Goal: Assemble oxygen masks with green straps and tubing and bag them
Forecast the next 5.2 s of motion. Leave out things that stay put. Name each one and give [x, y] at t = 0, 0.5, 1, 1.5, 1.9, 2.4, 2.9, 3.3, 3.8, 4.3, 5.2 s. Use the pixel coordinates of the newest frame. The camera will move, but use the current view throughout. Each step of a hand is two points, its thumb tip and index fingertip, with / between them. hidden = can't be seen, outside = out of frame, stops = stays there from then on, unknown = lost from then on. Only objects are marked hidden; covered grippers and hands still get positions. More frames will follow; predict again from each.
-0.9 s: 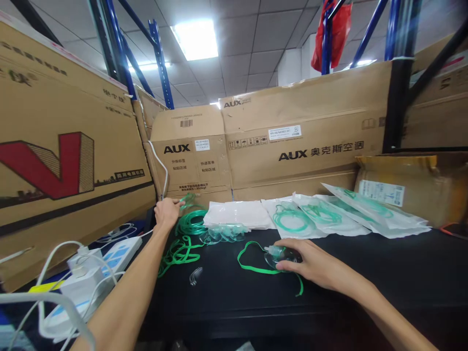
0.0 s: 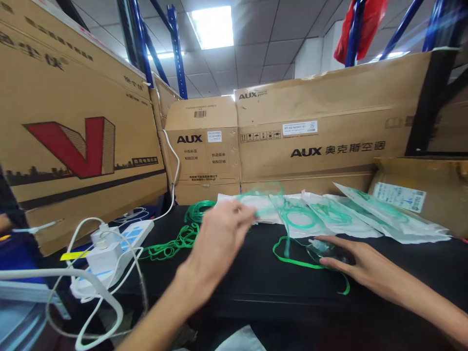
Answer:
clear oxygen mask with green strap: [320, 250] [331, 249] [331, 249] [331, 249] [331, 249] [337, 235] [301, 245] [293, 255] [287, 257] [290, 253] [292, 256]
coil of green tubing: [269, 200] [268, 257] [270, 260] [273, 256] [260, 256] [260, 251] [258, 252] [258, 251] [262, 253] [261, 252] [265, 252]
left hand: [254, 220]/[261, 219] [245, 237]/[258, 231] [251, 237]/[258, 238] [244, 248]/[251, 257] [262, 265]/[254, 265] [267, 262]/[275, 260] [266, 256]/[274, 254] [268, 255]/[272, 255] [269, 255]/[272, 252] [273, 251]/[275, 259] [272, 247]/[277, 249]
right hand: [321, 257]/[314, 237] [332, 264]/[308, 260] [319, 283]/[304, 291] [293, 265]/[286, 267] [278, 263]/[271, 272] [325, 229]/[329, 223] [298, 256]/[291, 236] [291, 265]/[285, 250] [288, 268]/[282, 254] [286, 262]/[284, 248] [283, 254]/[292, 264]

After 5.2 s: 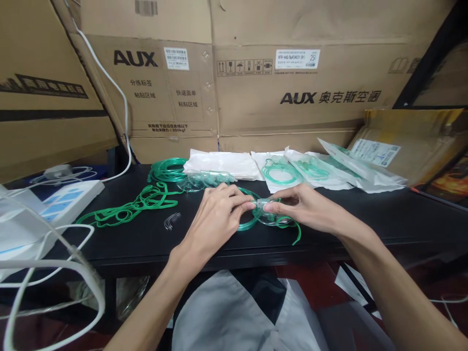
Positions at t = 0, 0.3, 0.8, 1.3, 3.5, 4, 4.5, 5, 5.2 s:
clear oxygen mask with green strap: [274, 212] [275, 213] [275, 215] [273, 214] [296, 219] [277, 217] [296, 210] [293, 193] [329, 175]
coil of green tubing: [243, 209] [245, 209] [241, 207] [239, 207] [243, 261] [255, 275] [291, 272] [319, 267] [336, 268]
left hand: [251, 203]/[255, 205] [252, 202]/[255, 205] [248, 205]/[253, 213] [247, 205]/[253, 219] unknown
right hand: [264, 210]/[271, 218] [266, 206]/[275, 219] [265, 210]/[279, 223] [264, 213]/[266, 211] [278, 247]/[262, 260] [275, 269]/[258, 282] [294, 244]/[289, 273] [315, 234]/[312, 267] [329, 225]/[323, 248]

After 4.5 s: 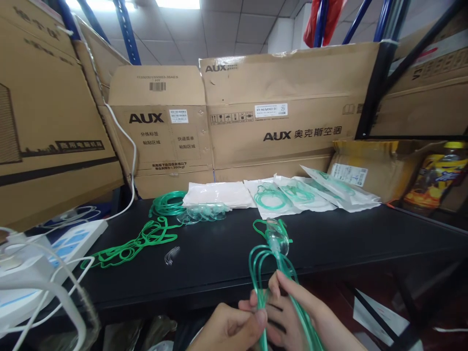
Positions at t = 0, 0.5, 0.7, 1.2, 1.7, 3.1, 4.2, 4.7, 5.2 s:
clear oxygen mask with green strap: [276, 237] [274, 223] [299, 206] [305, 216] [285, 223] [275, 230] [298, 219] [274, 246] [278, 240]
coil of green tubing: [282, 297] [302, 288] [316, 288] [318, 286] [302, 283] [299, 291] [340, 289] [322, 297] [322, 284]
white pouch with clear front: [218, 194] [218, 194] [218, 194] [218, 194] [218, 194] [216, 194] [261, 238] [265, 237] [253, 228]
left hand: [272, 313]/outside [260, 251]/[263, 234] [265, 260]/[265, 262] [275, 291]/[285, 275] [253, 193]/[245, 191] [243, 191]/[237, 189] [265, 235]/[263, 242] [258, 226]/[262, 241] [270, 234]/[273, 232]
right hand: [279, 268]/[279, 297] [296, 258]/[296, 289] [307, 248]/[305, 270] [312, 243]/[307, 255] [297, 251]/[293, 273] [291, 256]/[287, 282] [331, 258]/[338, 290] [303, 270]/[326, 308] [308, 275]/[324, 303]

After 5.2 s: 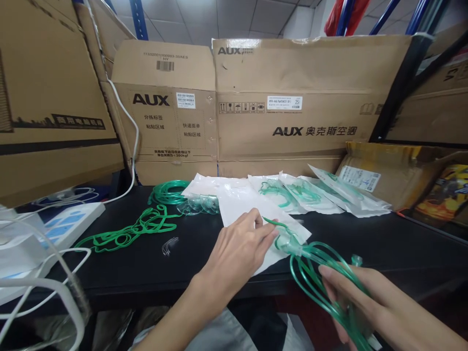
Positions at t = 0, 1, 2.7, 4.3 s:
clear oxygen mask with green strap: [284, 239] [270, 233] [258, 217] hidden
coil of green tubing: [331, 291] [335, 303] [276, 243] [283, 211]
white pouch with clear front: [260, 224] [259, 233] [267, 237] [288, 216]
left hand: [277, 233]/[279, 230] [301, 255]/[309, 242] [313, 265]/[318, 246] unknown
right hand: [315, 279]/[331, 310] [309, 246]/[303, 254] [304, 262]/[294, 267] [347, 232]/[319, 219]

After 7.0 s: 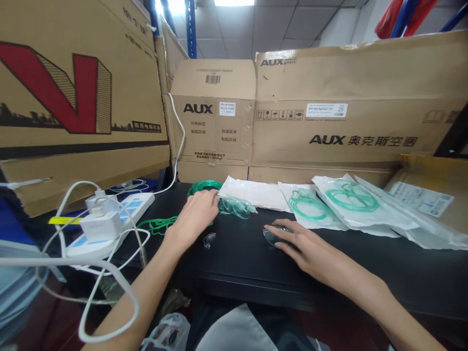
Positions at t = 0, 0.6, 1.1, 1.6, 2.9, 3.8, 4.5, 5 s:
clear oxygen mask without strap: [276, 236] [279, 235] [278, 235] [281, 241] [286, 245] [293, 223] [300, 223] [300, 224]
small metal nose clip: hidden hidden [216, 231] [251, 237] [271, 236] [281, 211] [293, 211] [293, 213]
left hand: [218, 196]/[221, 195] [221, 229]/[217, 228] [225, 225]/[225, 231] [247, 233]/[255, 235] [273, 240]/[272, 234] [284, 209]/[280, 228] [290, 215]/[292, 215] [292, 221]/[294, 211]
right hand: [281, 242]/[267, 226] [279, 247]/[268, 226] [279, 246]/[268, 227] [285, 248]/[275, 226] [285, 247]/[275, 233] [289, 233]/[285, 208] [301, 221]/[299, 219] [299, 222]/[297, 221]

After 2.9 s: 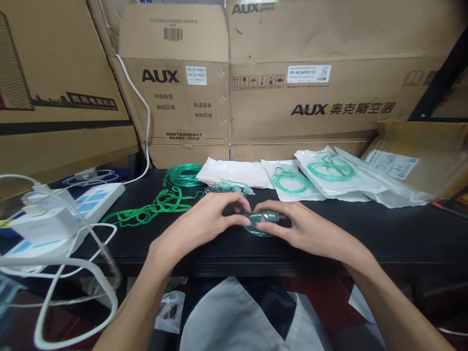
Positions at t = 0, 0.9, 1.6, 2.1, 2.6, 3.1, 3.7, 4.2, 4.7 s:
clear oxygen mask without strap: [262, 222] [267, 200] [273, 199] [273, 200] [274, 205] [270, 205] [267, 205] [262, 209] [266, 218]
small metal nose clip: [247, 215] [255, 189] [265, 187] [266, 190] [269, 192] [272, 191] [271, 198] [266, 199] [256, 213]
left hand: [249, 219]/[249, 213] [257, 186]/[255, 206] [262, 191]/[265, 192] [264, 198]/[267, 188] [267, 201]/[269, 196] [274, 206]/[269, 202] [273, 203]/[268, 208] [266, 198]/[265, 208] [202, 186]/[201, 190]
right hand: [260, 225]/[252, 212] [263, 211]/[259, 185] [273, 197]/[272, 195] [272, 199]/[270, 197] [277, 202]/[274, 203] [281, 197]/[281, 196] [272, 205]/[275, 201] [268, 201]/[268, 199] [262, 226]/[255, 205]

